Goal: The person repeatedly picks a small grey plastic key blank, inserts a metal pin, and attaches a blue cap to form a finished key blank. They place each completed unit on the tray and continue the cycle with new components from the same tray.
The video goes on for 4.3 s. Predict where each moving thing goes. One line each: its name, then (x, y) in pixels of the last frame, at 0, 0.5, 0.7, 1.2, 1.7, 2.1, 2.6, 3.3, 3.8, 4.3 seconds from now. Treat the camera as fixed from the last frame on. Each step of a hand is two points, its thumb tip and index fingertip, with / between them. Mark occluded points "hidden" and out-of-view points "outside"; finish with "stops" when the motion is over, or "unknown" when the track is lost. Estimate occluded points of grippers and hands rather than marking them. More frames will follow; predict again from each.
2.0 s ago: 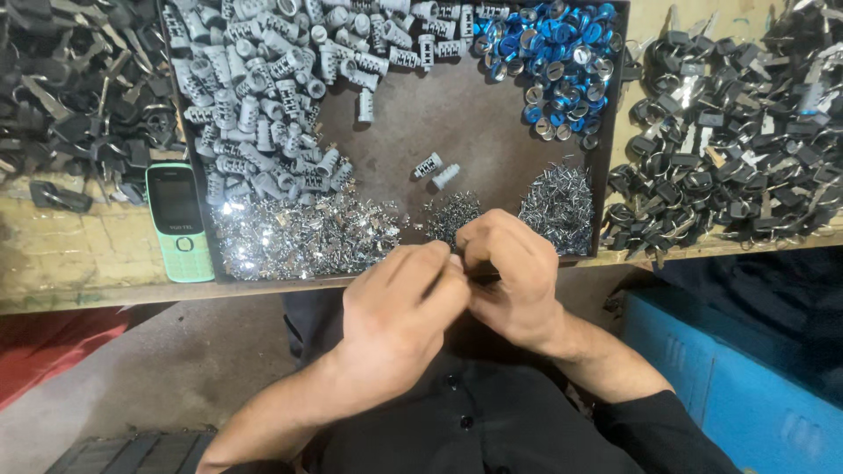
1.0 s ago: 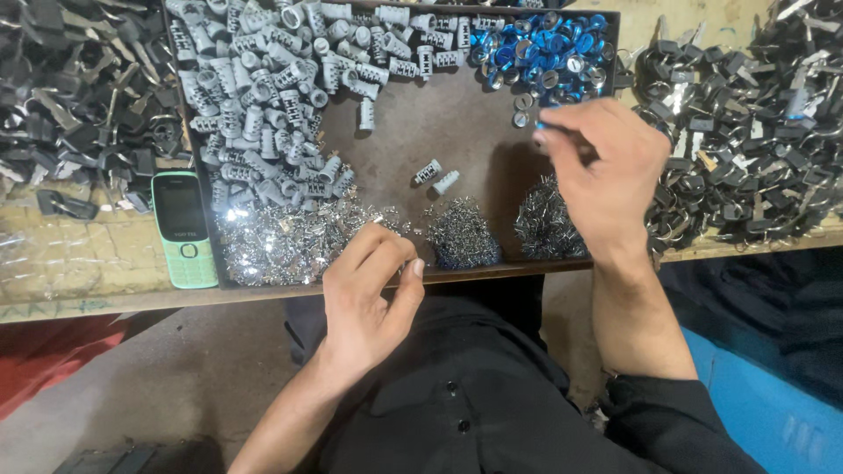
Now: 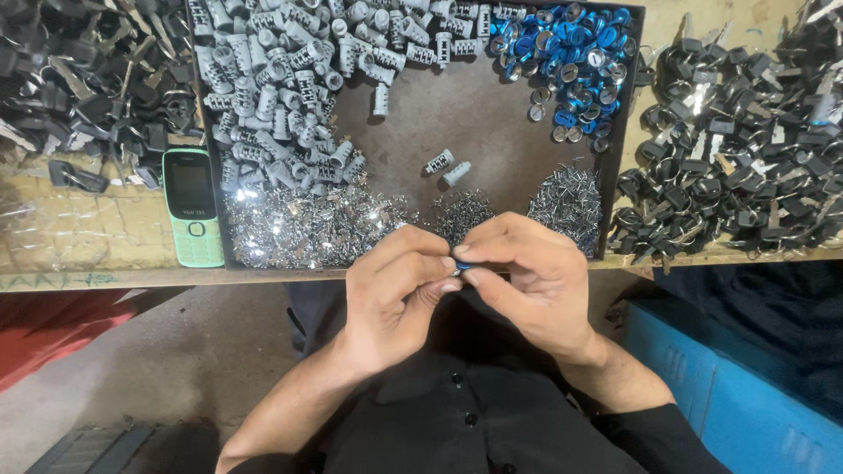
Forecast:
grey lock cylinder: (454, 267) hidden hidden hidden hidden hidden hidden hidden (429, 252) (460, 275)
blue metal cap: (464, 266) (446, 257) (440, 254) (443, 251) (446, 249) (451, 253) (457, 262) (446, 257) (438, 254) (470, 277)
black-headed keys on a ring: hidden hidden hidden (713, 149) (708, 145) (713, 209) (494, 261) (452, 264) (519, 234) (508, 245)
left hand: (461, 276)/(448, 269) (461, 272)/(460, 252) (434, 267)/(436, 246) (439, 260)/(441, 242) (443, 256)/(445, 239) (440, 257)/(449, 243) (454, 263)/(458, 240) (444, 265)/(444, 246) (432, 248)/(448, 241) (452, 272)/(472, 266)
right hand: (472, 275)/(464, 254) (462, 290)/(476, 244) (640, 196)/(658, 150) (731, 152)/(752, 147) (703, 166)/(734, 132) (733, 204)/(706, 188) (493, 264)/(504, 254) (454, 259)/(437, 205) (496, 270)/(496, 214) (442, 301)/(473, 256)

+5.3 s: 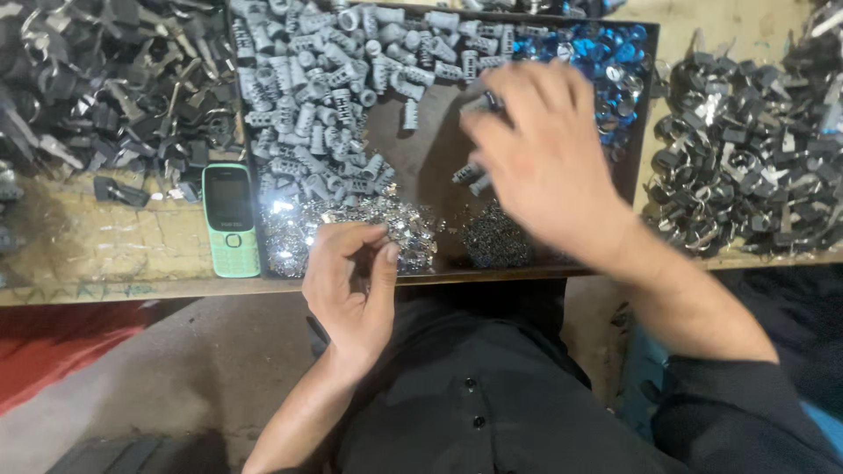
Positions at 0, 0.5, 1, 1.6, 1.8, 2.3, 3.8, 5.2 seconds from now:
tiny metal plate: hidden (405, 239) (404, 234) (439, 253) (453, 259) hidden (493, 261) hidden
left hand: (390, 243)/(378, 230) (399, 249)/(392, 240) (400, 241)/(393, 233) (434, 251)/(430, 252) (447, 257)/(444, 258) (427, 251)/(420, 255) (487, 259)/(482, 261) (476, 253)/(474, 253)
right hand: (483, 162)/(478, 126) (439, 211)/(440, 199) (434, 211)/(425, 197) (442, 259)/(450, 245) (453, 260)/(464, 253) (560, 188)/(570, 161) (496, 261)/(504, 250) (581, 235)/(583, 215)

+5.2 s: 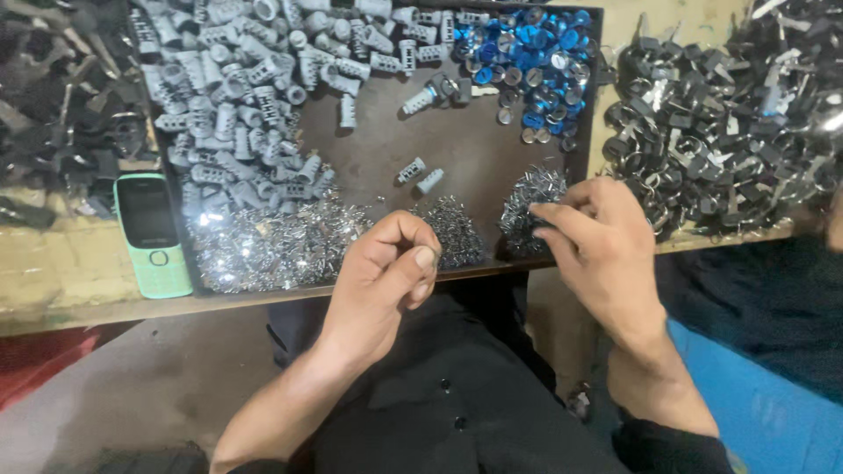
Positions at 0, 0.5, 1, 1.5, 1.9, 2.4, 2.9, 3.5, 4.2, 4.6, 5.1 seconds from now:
grey lock cylinder: (411, 170) (411, 170) (411, 170) (411, 170) (411, 170) (411, 170) (411, 132) (443, 252) (434, 275) (432, 265) (393, 255)
tiny metal plate: hidden hidden hidden (459, 268) (452, 264) (450, 263) (441, 263) (429, 262) hidden hidden hidden
left hand: (429, 253)/(427, 253) (427, 257)/(424, 256) (441, 271)/(436, 271) (448, 257)/(449, 264) (439, 260)/(441, 261) (444, 261)/(440, 263) (390, 247)/(387, 252) (419, 256)/(416, 261) (432, 275)/(407, 276) (429, 277)/(427, 263) (390, 261)/(385, 256)
right hand: (537, 228)/(538, 208) (566, 214)/(567, 203) (571, 199)/(572, 190) (466, 272)/(477, 265) (451, 263)/(469, 256) (450, 264)/(461, 248) (418, 138)/(408, 110) (451, 256)/(444, 235) (439, 269)/(445, 259) (435, 272)/(453, 252) (512, 132)/(509, 118)

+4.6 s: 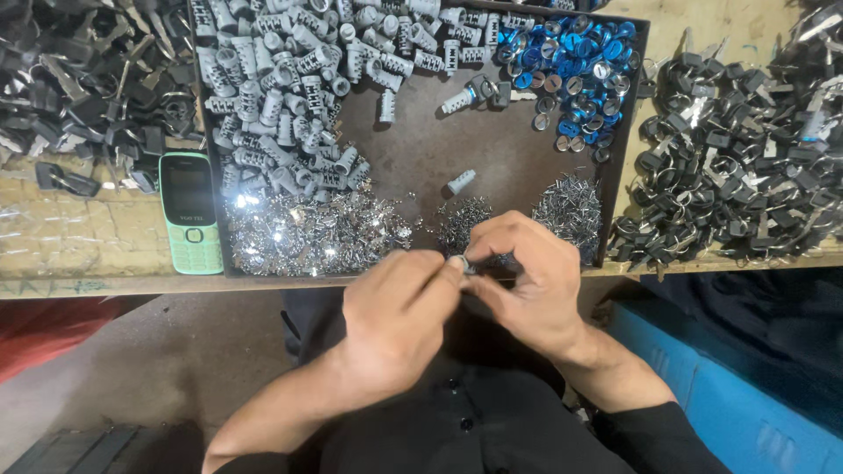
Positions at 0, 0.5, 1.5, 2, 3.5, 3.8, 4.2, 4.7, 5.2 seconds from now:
grey lock cylinder: (460, 265) (422, 252) (441, 262) hidden (426, 265) (421, 265) (399, 257) (410, 264) (421, 272)
blue metal cap: hidden (545, 108) (450, 262) (437, 246) (439, 262) (436, 262) (415, 255) (451, 286) (437, 275)
black-headed keys on a ring: (494, 91) (494, 91) (494, 91) (494, 91) (465, 258) (461, 257) (444, 253) (492, 253) (462, 279)
left hand: (455, 277)/(456, 262) (417, 258)/(413, 252) (448, 272)/(436, 245) (447, 256)/(448, 244) (438, 274)/(439, 245) (431, 271)/(431, 249) (410, 263)/(412, 246) (434, 282)/(454, 278) (442, 288)/(434, 263)
right hand: (459, 272)/(480, 253) (547, 139)/(546, 125) (458, 324)/(459, 254) (446, 284)/(448, 230) (471, 266)/(454, 212) (453, 266)/(424, 217) (477, 249)/(445, 223) (435, 310)/(452, 267) (474, 286)/(453, 249)

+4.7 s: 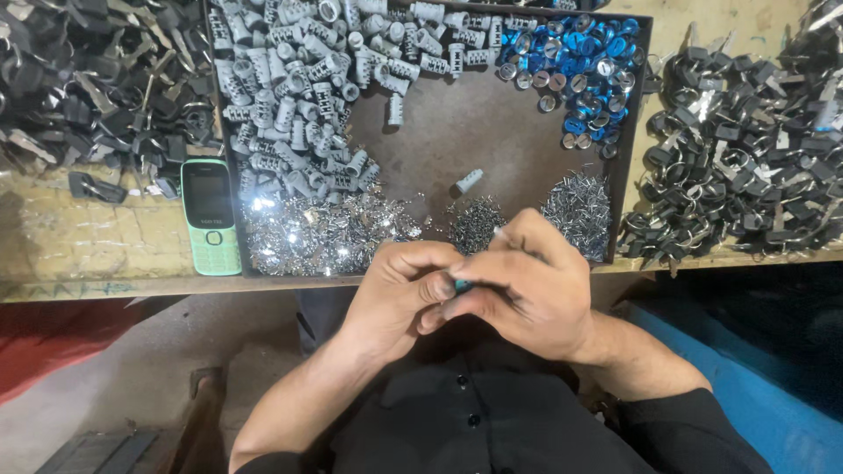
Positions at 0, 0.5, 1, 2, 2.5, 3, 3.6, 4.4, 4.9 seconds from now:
blue metal cap: (461, 284) (447, 273) (463, 290) hidden hidden hidden hidden hidden hidden
black-headed keys on a ring: (501, 250) (472, 277) (481, 297) hidden hidden hidden hidden hidden hidden
left hand: (444, 281)/(464, 277) (452, 286)/(444, 262) (446, 288)/(459, 273) (429, 278)/(417, 262) (433, 289)/(428, 286) (423, 277)/(415, 278) (470, 263)/(467, 267) (477, 274)/(473, 278) (474, 269)/(470, 270)
right hand: (445, 308)/(461, 265) (484, 284)/(462, 248) (452, 337)/(441, 226) (446, 268)/(448, 262) (484, 247)/(495, 222) (516, 202)/(503, 198) (496, 265)/(492, 263) (500, 278)/(494, 271) (504, 262)/(502, 246)

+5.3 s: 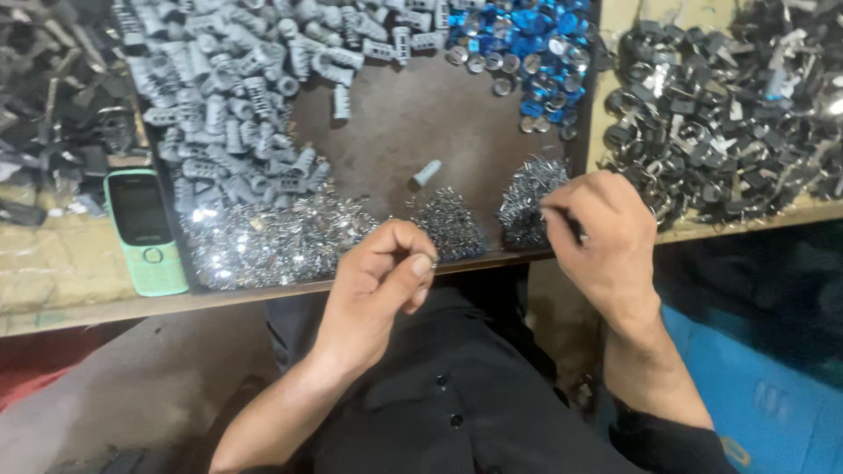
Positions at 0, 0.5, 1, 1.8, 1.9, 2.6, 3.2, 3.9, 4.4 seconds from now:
grey lock cylinder: (427, 172) (427, 172) (427, 172) (427, 172) (427, 172) (427, 172) (427, 172) (450, 146) (453, 262)
tiny metal plate: (433, 262) (444, 264) (455, 267) (454, 266) (452, 266) (451, 262) (453, 262) (414, 261) (437, 267)
left hand: (425, 263)/(426, 262) (430, 269)/(425, 271) (443, 258)/(444, 263) (445, 266)/(442, 267) (443, 265)/(440, 266) (446, 261)/(444, 265) (441, 262)/(443, 263) (406, 260)/(409, 262) (426, 264)/(426, 269)
right hand: (549, 207)/(551, 201) (569, 187)/(574, 191) (454, 272)/(469, 261) (449, 272)/(468, 260) (452, 264)/(466, 256) (444, 271)/(464, 257) (454, 264)/(469, 251) (477, 146)/(462, 126) (457, 257)/(453, 239)

